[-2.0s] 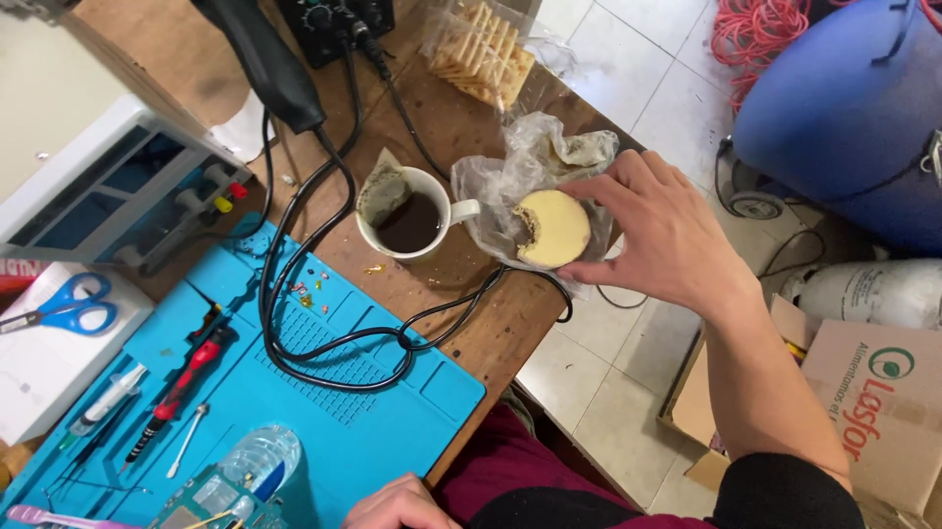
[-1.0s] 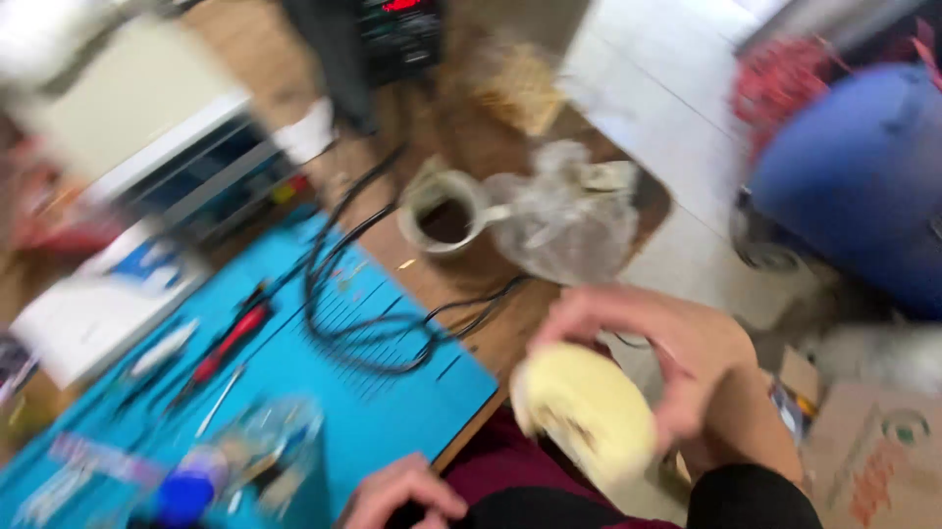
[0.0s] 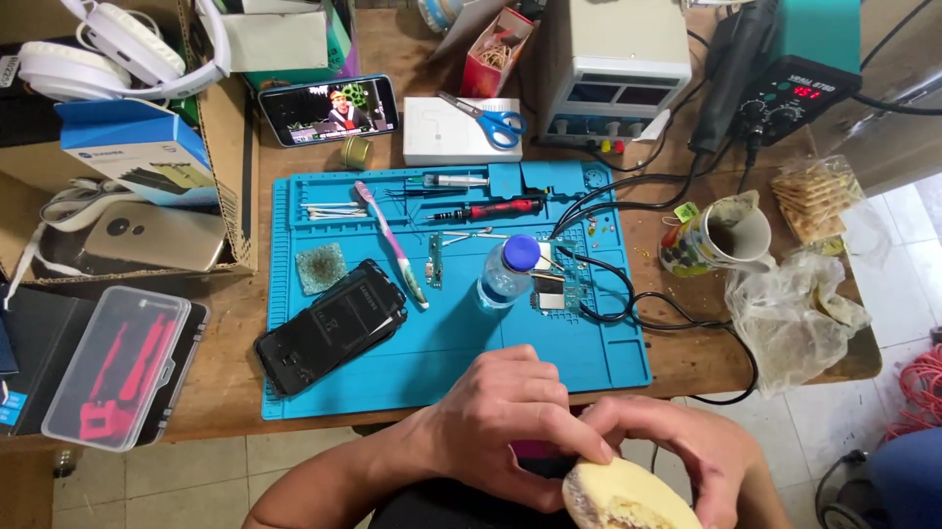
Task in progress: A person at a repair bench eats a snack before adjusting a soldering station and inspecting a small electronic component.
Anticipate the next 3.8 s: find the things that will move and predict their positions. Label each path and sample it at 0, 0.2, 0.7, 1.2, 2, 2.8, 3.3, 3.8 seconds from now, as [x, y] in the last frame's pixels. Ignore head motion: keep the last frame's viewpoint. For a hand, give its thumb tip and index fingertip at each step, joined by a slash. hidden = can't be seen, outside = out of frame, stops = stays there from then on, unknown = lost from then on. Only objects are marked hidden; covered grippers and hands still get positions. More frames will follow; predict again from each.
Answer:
bitten yellow sandwich cookie: [630, 500] [649, 498] [654, 443] [639, 418] [728, 416] [730, 405] [721, 399] [741, 398]
left hand: [587, 491]/[605, 453] [610, 493]/[622, 452] [627, 453]/[629, 411] [610, 424]/[616, 381] [555, 492]/[607, 460] [571, 503]/[594, 475] unknown
right hand: outside/[591, 459] outside/[617, 412] [654, 461]/[657, 408] [627, 429]/[632, 385] [702, 429]/[722, 387] [720, 423]/[722, 376] [717, 419]/[712, 369] [738, 420]/[735, 370]

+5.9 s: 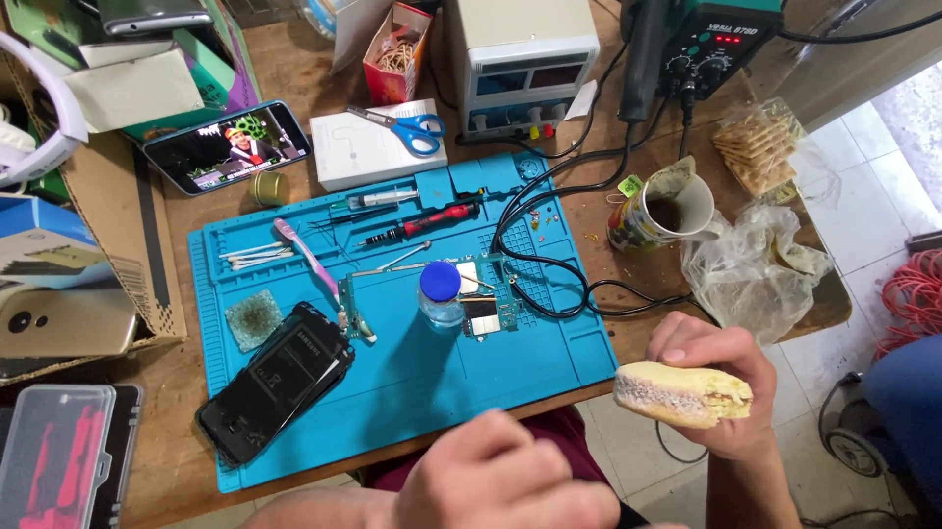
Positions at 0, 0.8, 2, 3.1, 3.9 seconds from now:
bitten yellow sandwich cookie: [681, 394] [686, 382] [744, 506] hidden hidden
left hand: outside/[591, 517] [489, 412]/[492, 429] [533, 453]/[526, 446] [537, 429]/[533, 423] [530, 419]/[523, 414]
right hand: [672, 414]/[674, 363] [666, 402]/[681, 352] [778, 459]/[768, 445] outside outside/[904, 487]

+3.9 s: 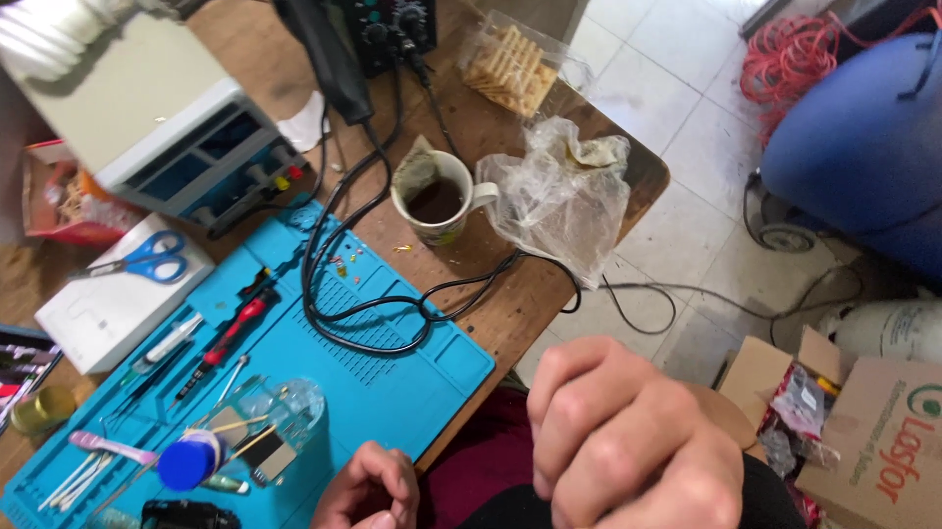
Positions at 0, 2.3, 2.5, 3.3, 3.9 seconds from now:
left hand: [396, 507]/[399, 494] outside outside outside outside
right hand: outside/[616, 528] outside unknown

